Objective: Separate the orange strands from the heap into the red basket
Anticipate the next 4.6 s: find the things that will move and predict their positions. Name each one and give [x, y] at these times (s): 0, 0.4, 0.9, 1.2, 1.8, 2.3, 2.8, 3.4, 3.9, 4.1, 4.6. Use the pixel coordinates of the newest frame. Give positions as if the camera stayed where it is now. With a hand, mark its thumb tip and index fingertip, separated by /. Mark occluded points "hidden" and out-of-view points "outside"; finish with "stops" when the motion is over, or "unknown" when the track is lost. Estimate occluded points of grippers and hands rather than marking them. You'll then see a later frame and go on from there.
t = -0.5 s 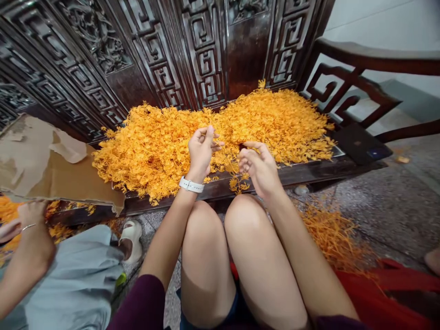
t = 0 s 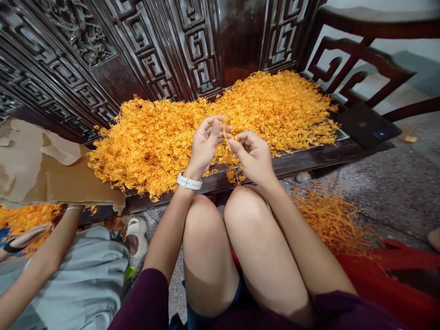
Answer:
orange branched plastic sprig: [225, 134] [251, 142] [234, 144] [212, 140] [220, 137] [228, 138] [224, 127] [236, 124] [235, 127] [240, 130] [238, 125]
left hand: [221, 119]/[224, 121] [253, 153]/[247, 152] [233, 128]/[232, 136] [212, 119]/[213, 133] [217, 124]/[218, 133] [223, 125]/[222, 127] [230, 127]/[216, 104] [245, 135]/[237, 100] [247, 136]/[240, 104] [249, 134]/[246, 107] [239, 132]/[230, 107]
right hand: [229, 142]/[233, 145] [253, 129]/[257, 138] [234, 139]/[243, 149] [237, 163]/[241, 171] [278, 121]/[265, 144] [322, 127]/[285, 158] [258, 135]/[257, 132] [246, 140]/[253, 159] [234, 153]/[252, 163] [240, 149]/[254, 163] [234, 172]/[254, 190]

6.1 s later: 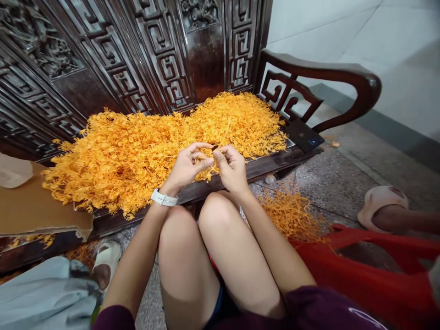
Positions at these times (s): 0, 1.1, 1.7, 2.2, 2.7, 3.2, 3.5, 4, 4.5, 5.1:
orange branched plastic sprig: [212, 159] [194, 149] [206, 148] [209, 152] [206, 159] [198, 160] [186, 160] [204, 155] [188, 155] [187, 160]
left hand: [217, 165]/[210, 147] [189, 142]/[187, 134] [205, 152]/[201, 142] [209, 151]/[209, 155] [209, 152]/[205, 156] [193, 149]/[189, 151] [181, 146]/[176, 149] [206, 157]/[206, 159] [190, 147]/[189, 154] [177, 144]/[177, 143]
right hand: [213, 151]/[216, 158] [224, 187]/[216, 191] [208, 148]/[210, 151] [209, 151]/[211, 154] [211, 151]/[214, 160] [207, 154]/[209, 162] [219, 201]/[215, 208] [218, 147]/[217, 150] [199, 205]/[204, 218] [197, 157]/[197, 163]

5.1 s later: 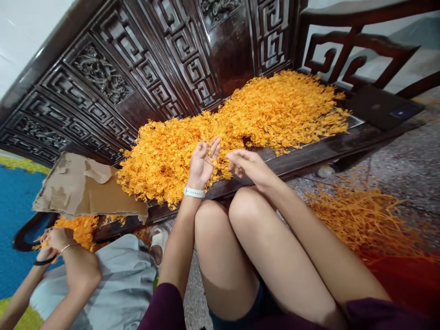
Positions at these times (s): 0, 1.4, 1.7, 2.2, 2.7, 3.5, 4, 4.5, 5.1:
orange branched plastic sprig: hidden [235, 173] [234, 164] [227, 163] [227, 163] hidden hidden [274, 155] [306, 123]
left hand: [207, 144]/[206, 143] [235, 188]/[235, 193] [232, 163]/[236, 168] [220, 151]/[220, 145] [216, 146]/[207, 130] [220, 195]/[223, 193] [243, 231]/[235, 222] [242, 224]/[244, 222] [228, 98]/[225, 86]
right hand: [226, 154]/[227, 160] [229, 149]/[226, 152] [233, 145]/[233, 149] [223, 162]/[229, 171] [225, 158]/[226, 160] unknown

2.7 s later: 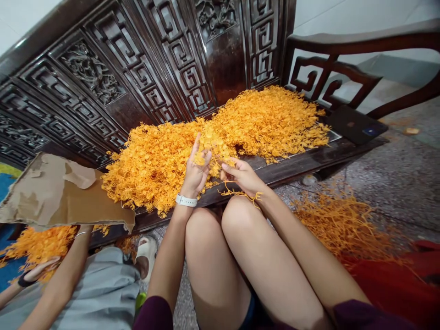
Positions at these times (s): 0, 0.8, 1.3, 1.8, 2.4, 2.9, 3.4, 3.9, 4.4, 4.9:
orange branched plastic sprig: [221, 169] hidden hidden [268, 163] [298, 134] [248, 147] [238, 157] [220, 161] [206, 142] [223, 146]
left hand: [212, 152]/[203, 135] [213, 202]/[217, 199] [234, 237]/[226, 228] [233, 230]/[235, 228] [226, 106]/[223, 94] [252, 137]/[247, 141] [245, 149]/[233, 145] [231, 138]/[222, 134] [205, 131]/[201, 137] [224, 138]/[218, 131]

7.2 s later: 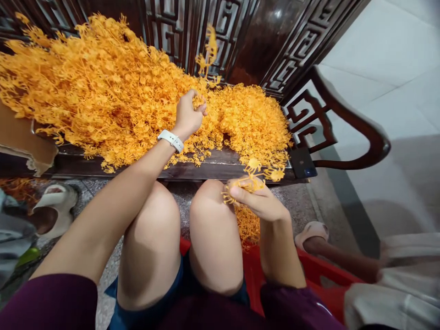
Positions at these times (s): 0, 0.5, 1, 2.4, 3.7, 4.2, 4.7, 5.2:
orange branched plastic sprig: [204, 87] [247, 139] [253, 141] [245, 132] [240, 116] [245, 127] [233, 131] [244, 130]
left hand: [210, 101]/[205, 96] [266, 139]/[258, 123] [255, 143]/[257, 131] [237, 129]/[243, 115] [238, 114]/[229, 100] [243, 129]/[245, 123] [228, 132]/[233, 126] [241, 131]/[244, 125]
right hand: [228, 186]/[238, 203] [250, 146]/[254, 169] [252, 150]/[255, 173] [253, 128]/[259, 128] [264, 120]/[261, 116] [252, 123]/[243, 135] [237, 125]/[237, 134] unknown

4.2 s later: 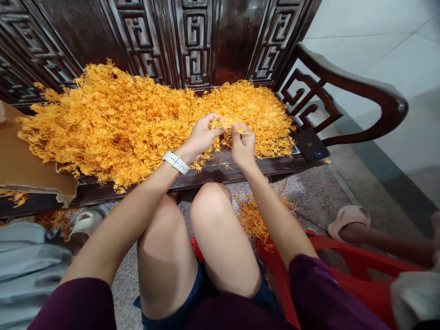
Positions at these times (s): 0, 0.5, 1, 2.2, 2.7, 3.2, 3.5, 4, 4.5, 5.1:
orange branched plastic sprig: [228, 126] [219, 133] [229, 130] hidden hidden hidden hidden hidden hidden hidden
orange branched plastic sprig: hidden hidden hidden [227, 144] [238, 149] [244, 153] [245, 146] [240, 140] [201, 121] [220, 139]
left hand: [227, 129]/[227, 123] [216, 135]/[218, 128] [228, 131]/[228, 124] [238, 123]/[229, 117] [257, 142]/[241, 141] [259, 152]/[247, 146] [254, 145]/[243, 144] [250, 127]/[241, 137] [210, 107]/[204, 114] [225, 132]/[227, 135]
right hand: [233, 122]/[230, 134] [219, 127]/[225, 134] unknown

